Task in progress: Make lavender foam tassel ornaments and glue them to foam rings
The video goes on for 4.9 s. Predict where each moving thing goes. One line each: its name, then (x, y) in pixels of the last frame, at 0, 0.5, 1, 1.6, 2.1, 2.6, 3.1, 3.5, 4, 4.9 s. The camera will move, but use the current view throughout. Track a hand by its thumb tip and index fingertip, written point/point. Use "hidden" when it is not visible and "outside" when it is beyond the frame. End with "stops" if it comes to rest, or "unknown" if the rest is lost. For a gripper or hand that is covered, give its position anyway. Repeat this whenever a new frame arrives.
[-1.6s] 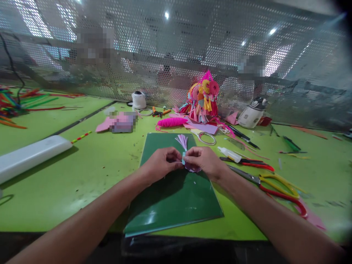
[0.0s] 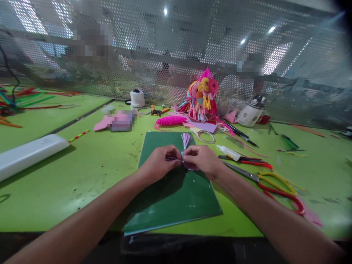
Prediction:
lavender foam tassel with light blue band: (180, 158) (182, 154) (185, 157) (184, 162) (183, 164) (178, 166) (181, 167) (182, 165) (181, 165) (185, 164)
left hand: (183, 163)/(181, 160) (181, 162)/(182, 164) (182, 161)/(181, 164) (185, 162)/(181, 166) (186, 163)/(180, 164) (182, 167)/(181, 166) (184, 169)/(182, 169) (179, 170)/(182, 172) (181, 168)/(183, 167) (185, 171)/(190, 172)
right hand: (182, 159)/(184, 158) (184, 157)/(186, 156) (184, 157)/(184, 150) (190, 166)/(186, 165) (188, 170)/(184, 174) (187, 169)/(180, 171) (187, 167)/(182, 170) (184, 166)/(184, 168) (183, 165)/(184, 163) (188, 169)/(184, 162)

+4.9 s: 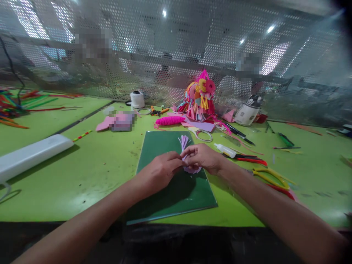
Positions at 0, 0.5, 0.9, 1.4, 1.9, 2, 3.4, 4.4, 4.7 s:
left hand: (182, 167)/(187, 168) (181, 166)/(184, 166) (180, 165)/(183, 166) (182, 161)/(183, 160) (180, 164)/(182, 165) (181, 165)/(182, 166) (181, 166)/(186, 165) stops
right hand: (185, 165)/(181, 158) (186, 157)/(184, 155) (183, 165)/(182, 158) (184, 164)/(183, 161) (185, 164)/(182, 161) (185, 164)/(183, 165) (185, 162)/(184, 165) (184, 163)/(186, 167) (187, 166)/(184, 167)

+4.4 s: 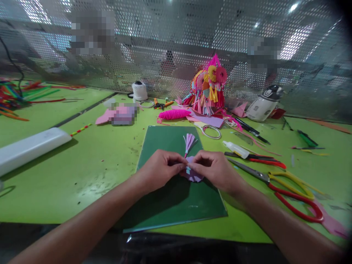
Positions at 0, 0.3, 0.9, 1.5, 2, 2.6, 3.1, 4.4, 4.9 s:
lavender foam tassel with light blue band: (186, 167) (187, 167) (187, 168) (186, 166) (187, 167) (186, 168) (186, 169) (180, 173) (185, 175)
right hand: (189, 164)/(191, 168) (192, 168)/(189, 168) (190, 166)/(187, 169) (190, 164)/(189, 169) (190, 167)/(186, 167) (192, 172)/(188, 173) (191, 171)/(188, 171) (194, 182)/(186, 176) (191, 181)/(182, 179)

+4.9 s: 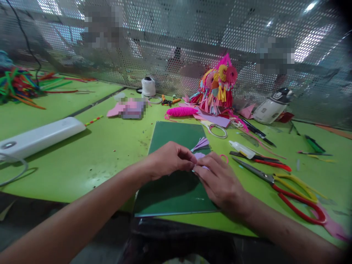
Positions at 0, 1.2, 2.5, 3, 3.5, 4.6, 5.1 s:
lavender foam tassel with light blue band: (193, 168) (195, 167) (195, 162) (194, 160) (194, 161) (191, 161) (198, 165)
left hand: (197, 167)/(198, 167) (196, 168)/(197, 168) (202, 166)/(201, 161) (197, 164)/(200, 158) (198, 163)/(201, 160) (198, 164)/(200, 164) (200, 166)/(203, 168)
right hand: (199, 174)/(190, 172) (202, 171)/(196, 170) (200, 162)/(200, 157) (203, 163)/(201, 161) (203, 167)/(201, 165) (219, 160)/(215, 157) (208, 175)/(201, 173)

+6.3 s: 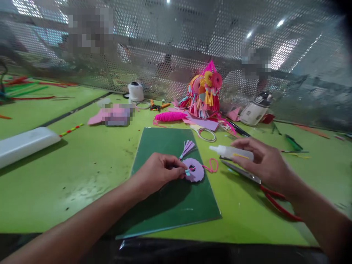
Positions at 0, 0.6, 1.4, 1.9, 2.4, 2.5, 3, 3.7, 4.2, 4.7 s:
lavender foam tassel with light blue band: (185, 172) (183, 173) (182, 175) (182, 175) (177, 177) (176, 178) (177, 177) (173, 179) stops
white glue bottle with yellow label: (234, 153) (207, 172) (203, 170) (206, 171) (207, 172) (201, 174) (208, 169) (200, 169) (201, 168) (202, 171)
right hand: (232, 158)/(230, 148) (198, 178)/(201, 168) (194, 174)/(200, 170) (198, 174)/(203, 169) (196, 175)/(201, 169) (194, 176)/(198, 170) (199, 171)/(203, 168) (194, 171)/(199, 170) (196, 168)/(201, 168) (196, 171)/(201, 170)

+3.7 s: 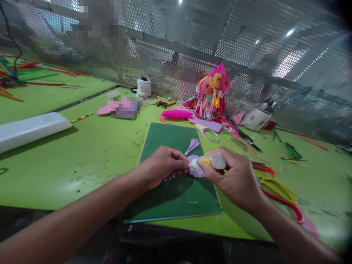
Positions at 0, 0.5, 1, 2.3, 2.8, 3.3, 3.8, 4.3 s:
white glue bottle with yellow label: (210, 164) (211, 163) (211, 166) (221, 167) (218, 168) (216, 166) (215, 169) (216, 174)
right hand: (203, 165)/(207, 165) (205, 163)/(209, 164) (205, 166)/(209, 165) (213, 169)/(214, 160) (213, 172)/(213, 165) (212, 169)/(212, 163) (214, 175)/(212, 165) (214, 182)/(210, 168)

